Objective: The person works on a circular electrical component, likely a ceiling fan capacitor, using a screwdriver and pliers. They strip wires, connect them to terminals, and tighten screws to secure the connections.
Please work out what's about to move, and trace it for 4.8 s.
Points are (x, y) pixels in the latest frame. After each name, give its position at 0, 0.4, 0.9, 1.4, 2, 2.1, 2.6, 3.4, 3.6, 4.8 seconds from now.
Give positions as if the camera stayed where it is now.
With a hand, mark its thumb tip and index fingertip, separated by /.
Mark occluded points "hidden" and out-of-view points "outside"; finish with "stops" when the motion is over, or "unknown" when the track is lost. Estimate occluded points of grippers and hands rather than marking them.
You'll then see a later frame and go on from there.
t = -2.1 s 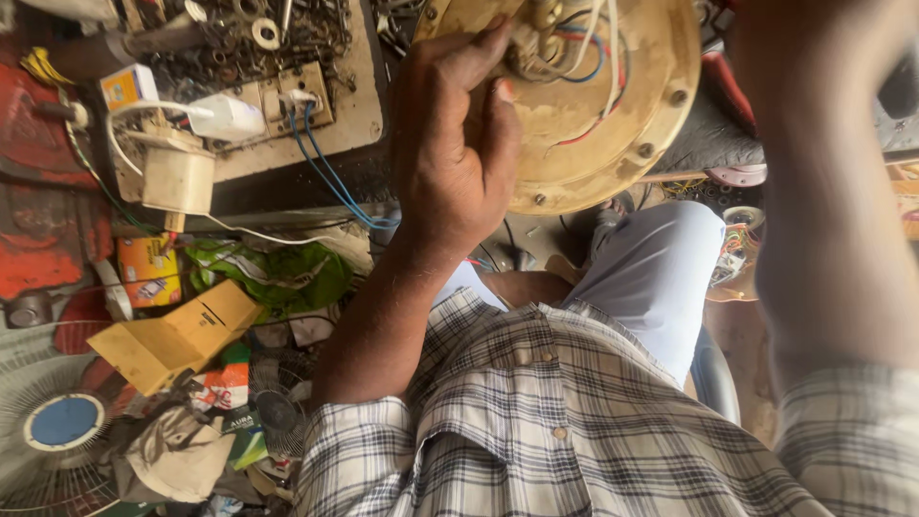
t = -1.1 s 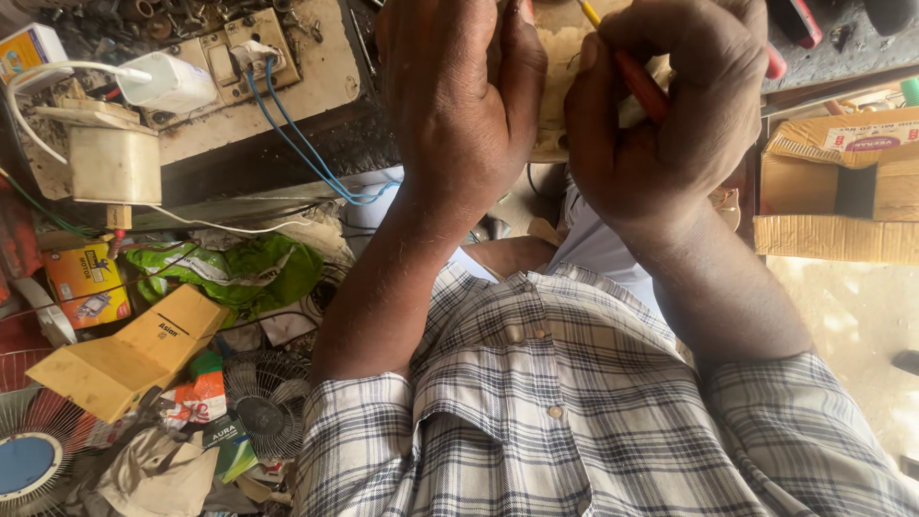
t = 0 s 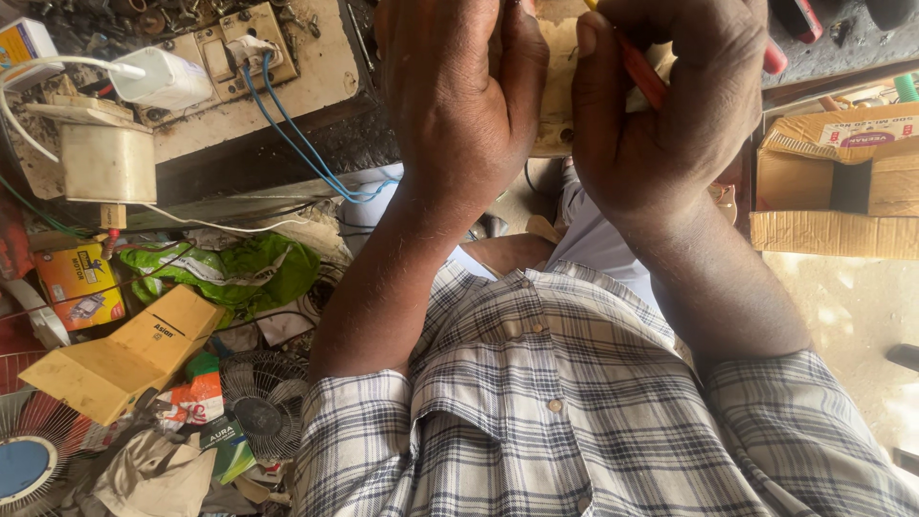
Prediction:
round cream ceiling fan motor with capacitor and wires: (559, 29) (560, 27) (558, 32) (561, 32) (555, 32) (558, 28) (577, 15) (554, 37) (555, 34) outside
small red and yellow screwdriver: (632, 60) (641, 62) (635, 70) (646, 55) (633, 59) (633, 61) (721, 111) (691, 160) (689, 169) outside
left hand: (527, 8)/outside (527, 8)/outside (527, 13)/outside (526, 11)/outside (519, 9)/outside (519, 3)/outside (468, 19)/outside (421, 26)/outside (435, 22)/outside (562, 49)/(530, 12)
right hand: (606, 20)/(626, 6) (620, 14)/outside (608, 25)/(629, 11) (630, 17)/outside (619, 23)/(622, 10) (615, 31)/(615, 23) (716, 120)/(777, 98) (670, 178)/(693, 148) (683, 188)/(688, 166) outside

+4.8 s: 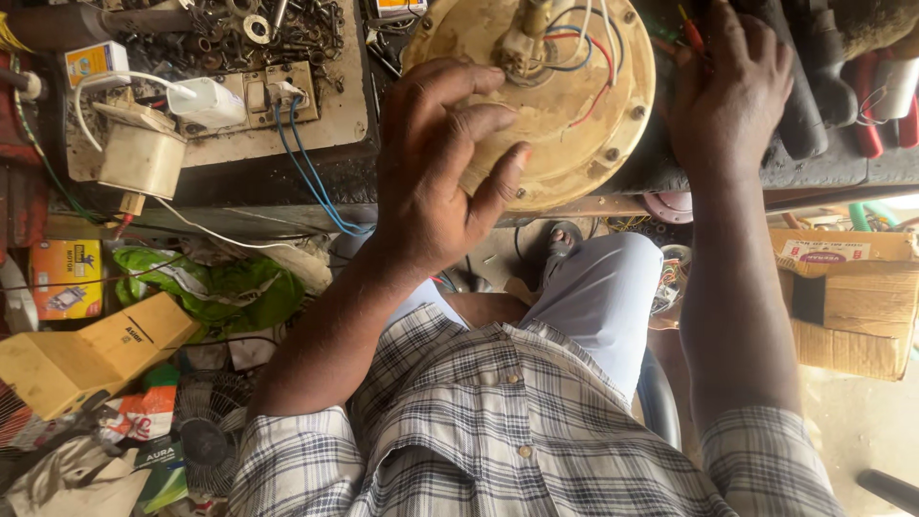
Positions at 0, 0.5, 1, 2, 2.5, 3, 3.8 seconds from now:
round cream ceiling fan motor with capacitor and wires: (528, 89) (528, 89) (529, 98) (543, 101) (545, 101) (548, 100) (537, 82)
small red and yellow screwdriver: (692, 32) hidden hidden hidden hidden hidden outside
left hand: (522, 148)/(499, 118) (576, 138)/(550, 110) (537, 117)/(516, 88) (564, 132)/(559, 104) (568, 135)/(567, 107) (563, 128)/(562, 109) outside
right hand: (705, 65)/(723, 19) (648, 56)/(638, 52) (619, 83)/(594, 83) (629, 106)/(603, 89) (624, 105)/(598, 98) (625, 107)/(597, 89) (610, 95)/(614, 87)

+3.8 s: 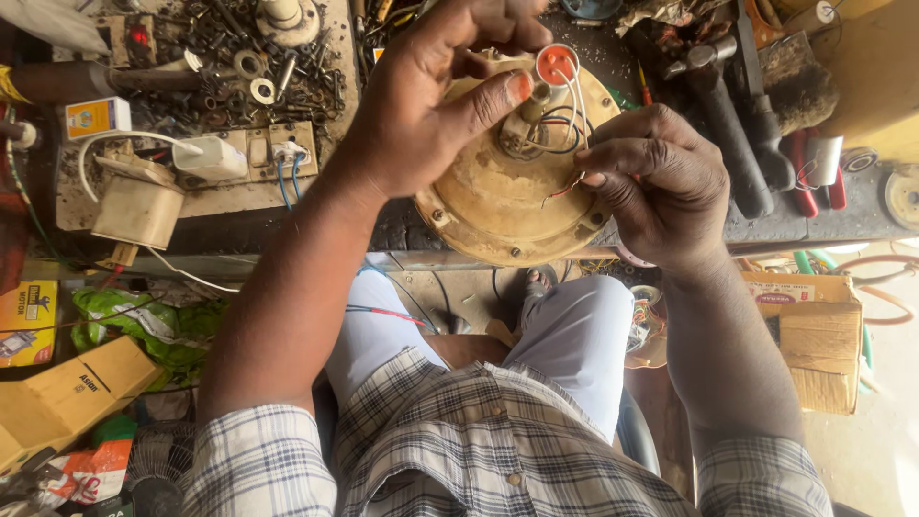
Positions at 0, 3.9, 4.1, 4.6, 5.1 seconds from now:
round cream ceiling fan motor with capacitor and wires: (520, 161) (506, 182) (517, 174) (520, 172) (517, 164)
right hand: (581, 169)/(585, 163) (564, 172)/(552, 171) (558, 170)/(554, 170) (570, 160)/(574, 159) (546, 157)/(573, 147)

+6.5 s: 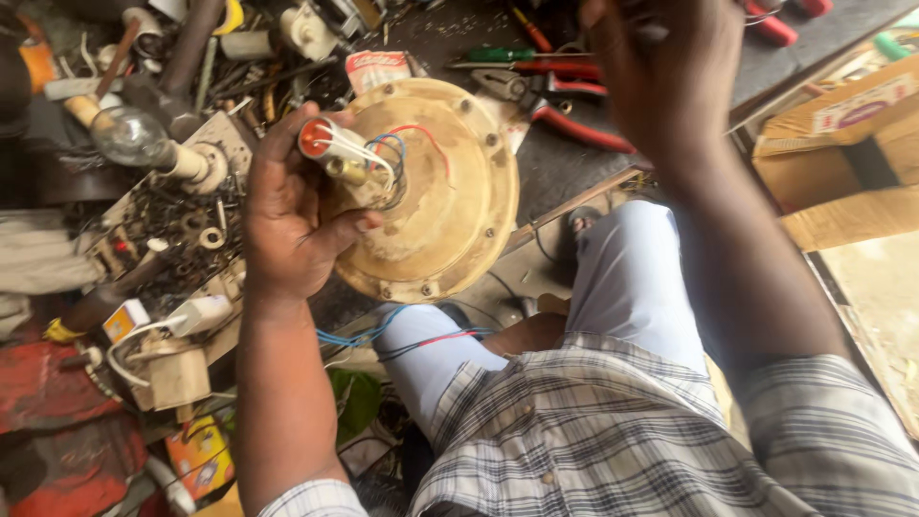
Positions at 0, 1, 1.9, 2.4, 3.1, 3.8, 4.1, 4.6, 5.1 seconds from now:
green-handled screwdriver: (485, 55) hidden (502, 243) (487, 240) (486, 236) (483, 229) (482, 240) (485, 230) (490, 224)
left hand: (373, 222)/(306, 123) (321, 239)/(330, 88) (339, 213)/(384, 146) (401, 195)/(387, 152) (396, 191)/(388, 147) (389, 179)/(384, 150) (384, 171)/(381, 150) (381, 159)/(384, 148) (372, 158)/(386, 148)
right hand: outside (570, 43)/(573, 47) (500, 286)/(520, 240) (483, 279)/(501, 236) (493, 257)/(501, 231) (481, 285)/(493, 214) (484, 264)/(493, 224) (492, 246)/(493, 204) (488, 243)/(491, 202)

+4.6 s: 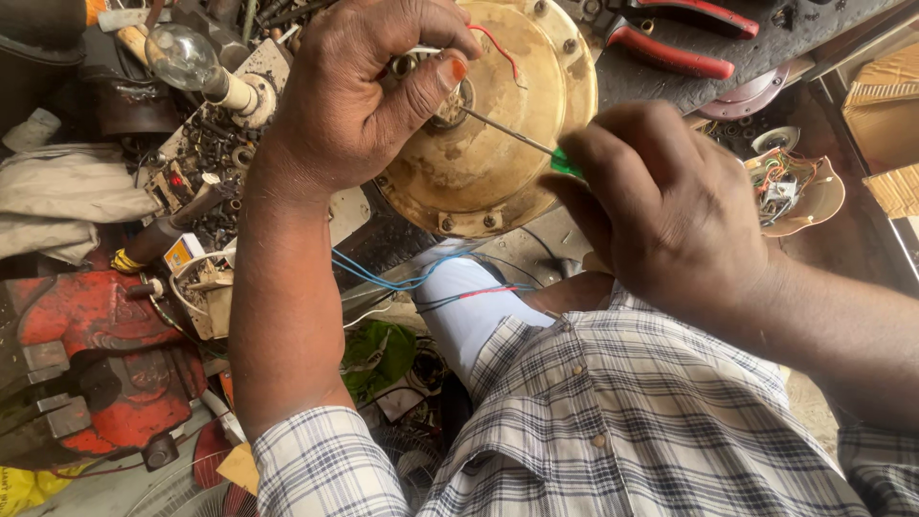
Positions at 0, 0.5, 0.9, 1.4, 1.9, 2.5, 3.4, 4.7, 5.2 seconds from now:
round cream ceiling fan motor with capacitor and wires: (478, 112) (481, 111) (480, 111) (483, 112) (481, 109) (475, 103) (481, 107) (482, 100) (496, 87)
green-handled screwdriver: (561, 159) (570, 150) (565, 147) (565, 152) (566, 144) (566, 130) (577, 126) (576, 128) (690, 36)
left hand: (456, 66)/(459, 54) (445, 65)/(461, 54) (443, 65)/(460, 55) (453, 61)/(459, 53) (453, 71)/(458, 32) (466, 116)/(371, 51) (477, 113)/(391, 57) (467, 99)/(384, 40) (459, 103)/(385, 22)
right hand: (567, 179)/(574, 128) (564, 174)/(574, 124) (553, 165)/(580, 133) (572, 177)/(573, 135) (561, 173)/(580, 132) (577, 156)/(540, 116) (584, 138)/(549, 116) (568, 125)/(569, 100) (679, 47)/(694, 14)

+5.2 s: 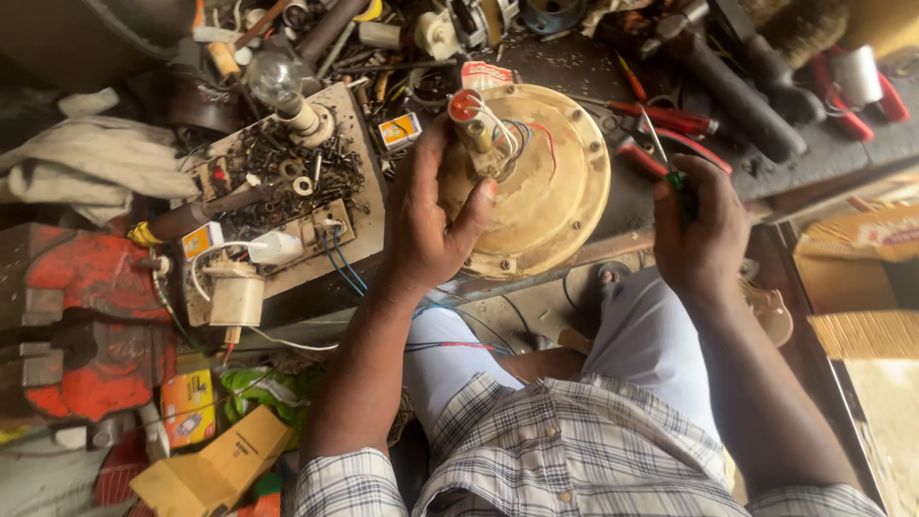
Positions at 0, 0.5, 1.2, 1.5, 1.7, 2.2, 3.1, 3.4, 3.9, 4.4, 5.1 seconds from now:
green-handled screwdriver: (675, 178) (595, 150) (584, 164) (609, 163) (625, 142) (595, 170) (581, 168) hidden hidden hidden hidden
left hand: (488, 184)/(447, 111) (470, 186)/(447, 122) (463, 194)/(441, 132) (474, 185)/(454, 120) (478, 179)/(453, 114) (461, 197)/(449, 137) (452, 206)/(441, 148) (472, 179)/(458, 119) (497, 154)/(476, 86) (507, 146)/(481, 79) (509, 151)/(480, 85)
right hand: (666, 184)/(680, 163) (599, 162)/(602, 136) (587, 187)/(590, 152) (604, 162)/(610, 142) (627, 145)/(643, 124) (590, 188)/(594, 164) (580, 199)/(591, 175) (588, 195)/(595, 166) (570, 169)/(565, 153) (558, 151)/(575, 147) (547, 181)/(553, 165)

